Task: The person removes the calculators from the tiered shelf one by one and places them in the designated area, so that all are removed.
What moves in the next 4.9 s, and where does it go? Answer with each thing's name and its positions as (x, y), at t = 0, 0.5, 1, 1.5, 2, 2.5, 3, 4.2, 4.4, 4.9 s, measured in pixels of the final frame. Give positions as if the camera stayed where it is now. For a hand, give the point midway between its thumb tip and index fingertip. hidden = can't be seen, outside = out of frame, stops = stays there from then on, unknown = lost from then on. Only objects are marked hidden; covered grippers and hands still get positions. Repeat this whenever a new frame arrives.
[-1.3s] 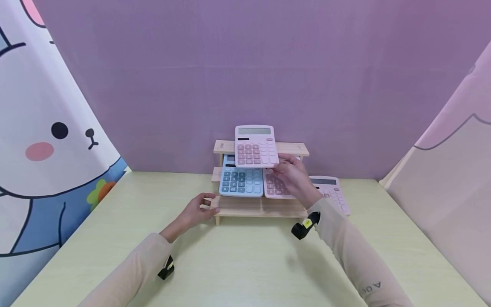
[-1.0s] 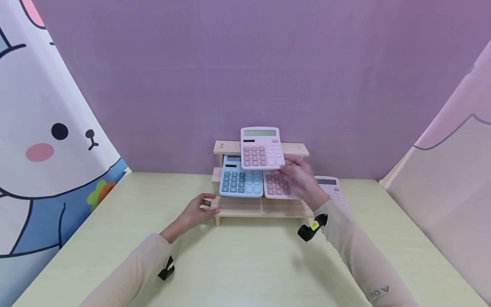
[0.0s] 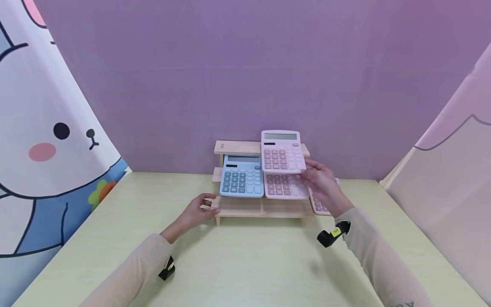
pink calculator: (282, 152) (293, 152) (305, 152) (319, 153) (331, 155) (338, 160) (342, 167) (355, 188) (357, 190) (363, 192)
right hand: (300, 167) (310, 168) (323, 168) (337, 170) (351, 172) (358, 177) (364, 184) (376, 203) (377, 205) (384, 208)

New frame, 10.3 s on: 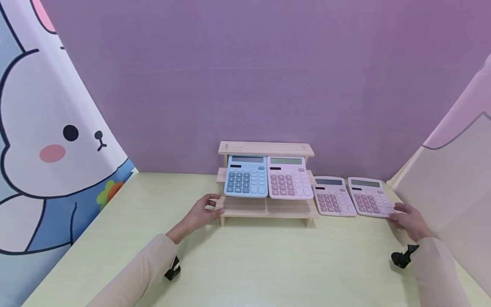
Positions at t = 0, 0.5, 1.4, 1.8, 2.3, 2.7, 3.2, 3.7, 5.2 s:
right hand: (393, 211) (388, 207) (365, 206) (354, 205) (341, 206) (332, 204) (322, 202) (313, 197) (309, 192)

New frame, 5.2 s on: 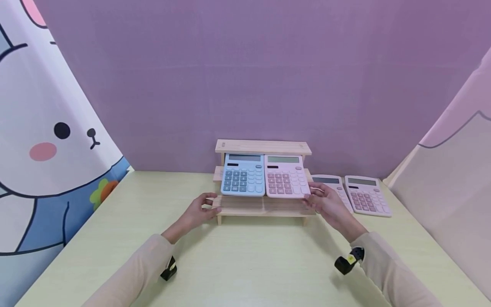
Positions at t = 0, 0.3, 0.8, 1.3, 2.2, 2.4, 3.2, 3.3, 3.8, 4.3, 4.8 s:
pink calculator: (287, 177) (287, 177) (288, 177) (290, 179) (295, 178) (298, 178) (314, 180) (316, 180) (326, 184) (335, 187) (341, 192)
right hand: (306, 191) (306, 191) (308, 192) (309, 193) (314, 194) (317, 194) (333, 197) (336, 198) (347, 202) (356, 207) (363, 213)

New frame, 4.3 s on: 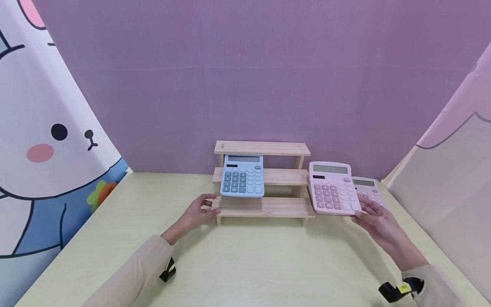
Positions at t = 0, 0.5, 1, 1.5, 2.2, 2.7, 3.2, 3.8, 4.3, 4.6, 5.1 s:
pink calculator: (334, 188) (340, 193) (342, 202) (342, 215) (343, 222) stops
right hand: (355, 207) (362, 213) (366, 223) (366, 233) (367, 240) stops

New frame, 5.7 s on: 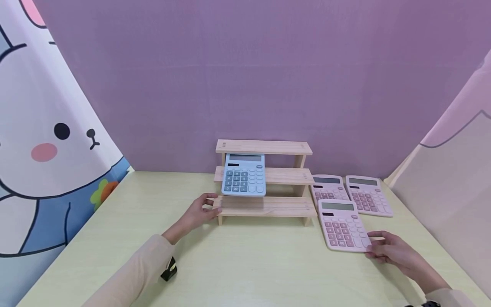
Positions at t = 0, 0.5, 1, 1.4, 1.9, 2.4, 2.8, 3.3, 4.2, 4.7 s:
right hand: (368, 243) (370, 236) (360, 229) (346, 225) (329, 220) (310, 215) (298, 211) (287, 207) (266, 195) (262, 190)

